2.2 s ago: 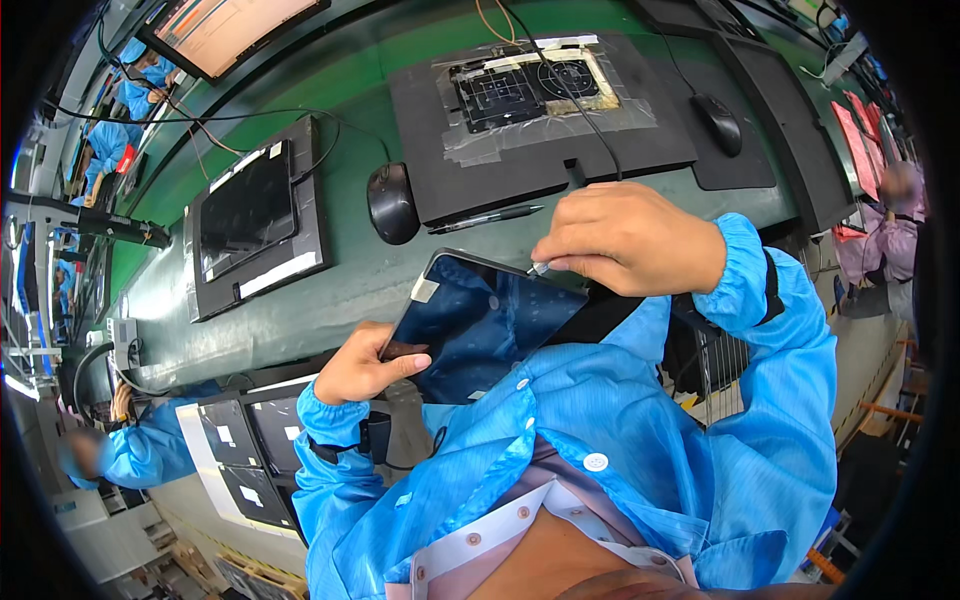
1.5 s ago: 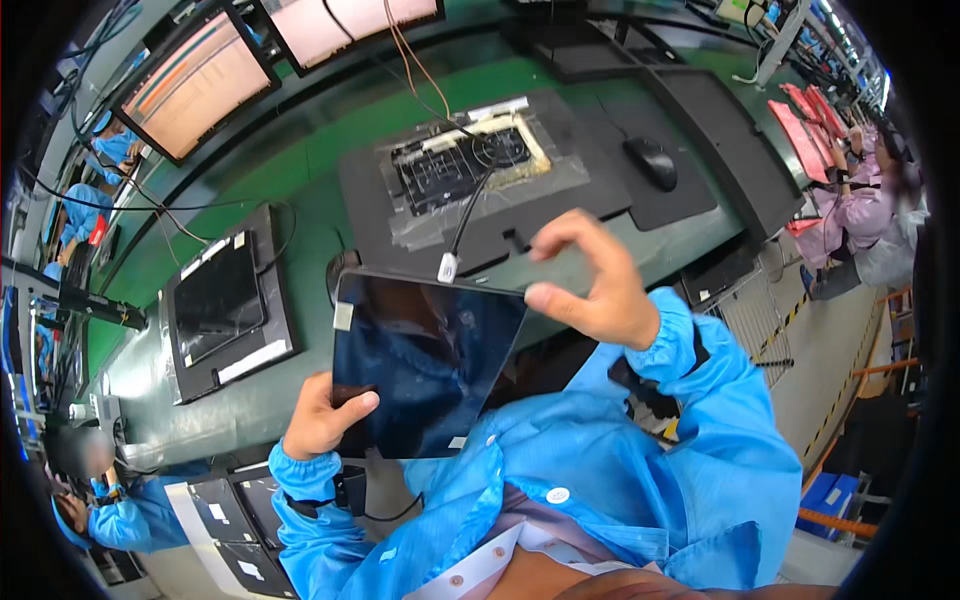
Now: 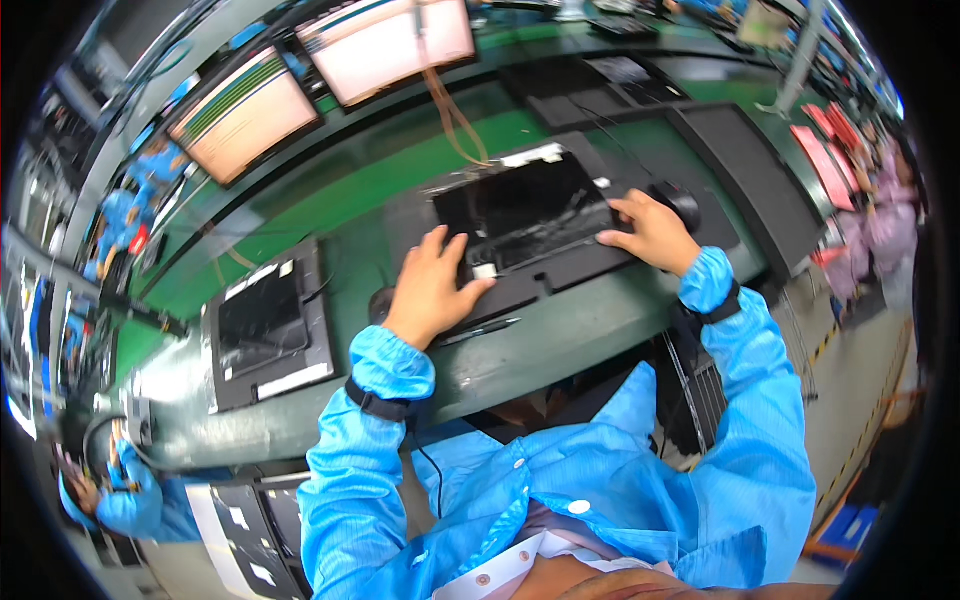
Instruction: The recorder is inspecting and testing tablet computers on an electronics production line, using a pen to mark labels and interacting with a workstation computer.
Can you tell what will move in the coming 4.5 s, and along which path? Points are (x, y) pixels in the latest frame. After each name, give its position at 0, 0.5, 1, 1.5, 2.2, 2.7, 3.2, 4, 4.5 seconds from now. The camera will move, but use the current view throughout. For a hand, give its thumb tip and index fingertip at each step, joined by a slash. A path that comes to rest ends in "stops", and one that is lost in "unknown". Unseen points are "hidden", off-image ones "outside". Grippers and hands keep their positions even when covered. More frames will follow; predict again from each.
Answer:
black tablet in protective film: (262, 319) (262, 319) (262, 319) (262, 319) (262, 319) (262, 319) (262, 319) (261, 325) (241, 333)
black tablet in protective film: (633, 79) (633, 79) (633, 79) (633, 79) (583, 83) (605, 81) (652, 115) (756, 224) (756, 224)
black foam tray: (754, 180) (754, 180) (770, 211) (767, 381) hidden hidden (588, 442) stops
black foam tray: (593, 87) (593, 87) (593, 87) (593, 87) (533, 95) (567, 95) (709, 141) (720, 188) (720, 188)
black cable with small plug: (333, 270) (333, 270) (333, 270) (333, 270) (333, 270) (333, 270) (333, 270) (304, 240) (309, 259)
left hand: (483, 284)/(459, 236) (476, 281)/(457, 238) (471, 291)/(453, 243) (451, 383)/(451, 371) (432, 396)/(432, 395) (432, 382)/(430, 384) (381, 384)/(368, 369) (306, 362)/(260, 323) (235, 376)/(220, 355)
right hand: (605, 241)/(612, 206) (664, 225)/(668, 194) (779, 322)/(785, 301) (698, 388)/(710, 382) (643, 131)/(636, 104) (662, 99)/(661, 87) (758, 193)/(765, 183) (317, 300)/(322, 287) (302, 339)/(278, 284)

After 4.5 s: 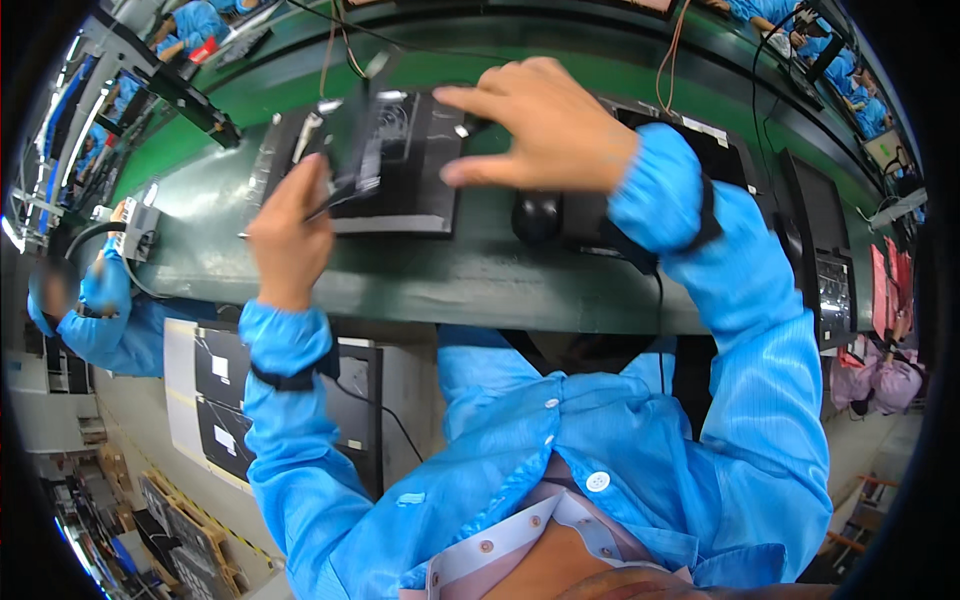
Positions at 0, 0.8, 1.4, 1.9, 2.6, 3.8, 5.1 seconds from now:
black tablet in protective film: (345, 147) (500, 303) (475, 310) (316, 494) (318, 491) (268, 469) hidden
black tablet in protective film: (833, 297) (833, 297) (833, 297) (833, 297) (833, 297) hidden (855, 299)
black foam tray: (354, 412) (354, 412) (354, 412) (354, 412) (354, 412) (252, 431) hidden
black pen: hidden (603, 360) (616, 342) (569, 256) stops
black cable with small plug: (459, 102) (465, 142) (465, 142) (465, 142) (465, 142) (465, 142) hidden
left hand: (313, 195)/(309, 163) (487, 334)/(490, 309) (469, 340)/(473, 312) (294, 510)/(298, 498) (386, 447)/(344, 435) (329, 417)/(296, 409) (467, 342)/(455, 332)
right hand: (468, 175)/(459, 101) (559, 358)/(555, 344) (568, 334)/(561, 317) (624, 266)/(629, 242) (521, 214)/(529, 159) (555, 208)/(549, 156) (806, 262)/(816, 266)

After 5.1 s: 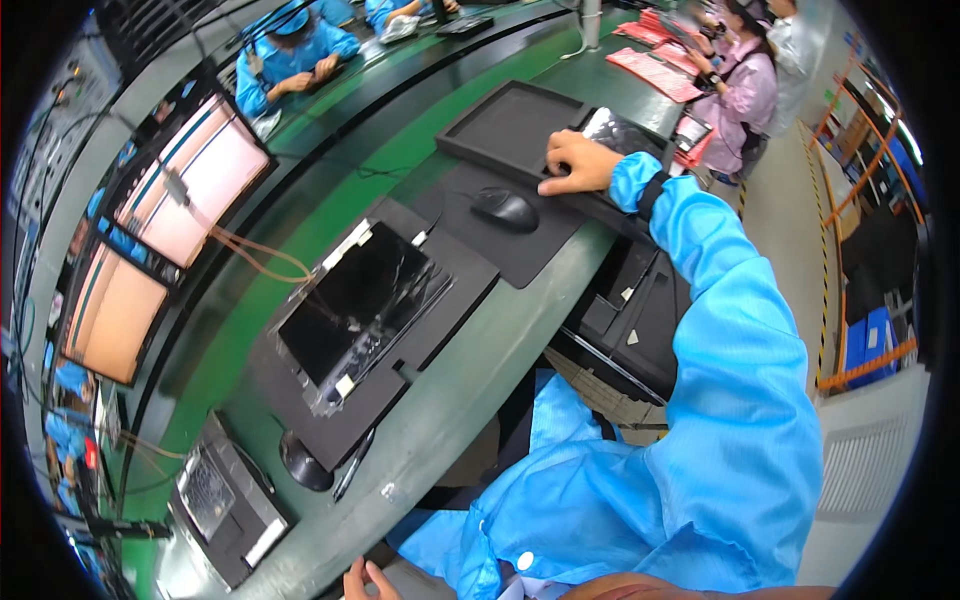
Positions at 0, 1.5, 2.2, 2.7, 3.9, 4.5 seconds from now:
black tablet in protective film: (622, 142) outside (367, 587) (370, 586) (214, 509) (214, 509)
black cable with small plug: hidden (274, 472) (232, 501) (238, 494) (236, 437) (236, 437)
left hand: (369, 565)/(359, 563) outside outside outside (246, 536)/(200, 528) (242, 540)/(206, 532)
right hand: (548, 188)/(564, 173) (283, 479)/(271, 476) (313, 570)/(305, 569) (322, 552)/(317, 560) (237, 491)/(234, 484) (265, 507)/(245, 484)

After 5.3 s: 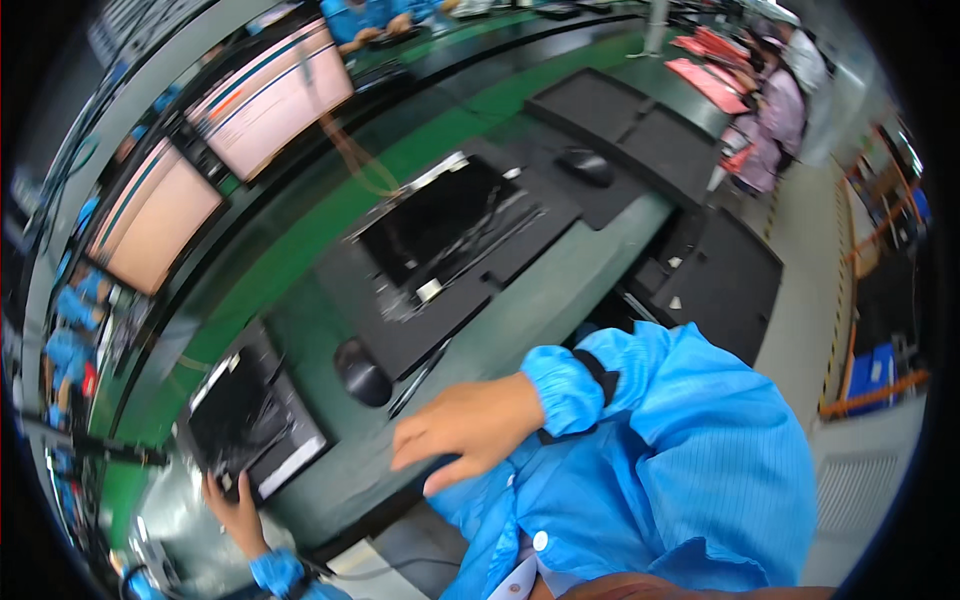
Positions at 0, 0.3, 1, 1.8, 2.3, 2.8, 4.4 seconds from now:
black foam tray: (627, 132) (627, 132) (627, 130) (741, 286) (734, 281) (738, 278) (751, 248)
left hand: (239, 478)/(210, 471) (344, 470)/(354, 482) (418, 411)/(419, 423) (422, 414)/(422, 425) (423, 412)/(421, 424) (413, 416)/(414, 427) (445, 431)/(440, 433)
right hand: (439, 487)/(406, 464) (561, 304)/(559, 301) (691, 217)/(683, 184) (681, 321)/(693, 307) (668, 318)/(679, 306) (666, 311)/(678, 305) (698, 242)/(694, 253)

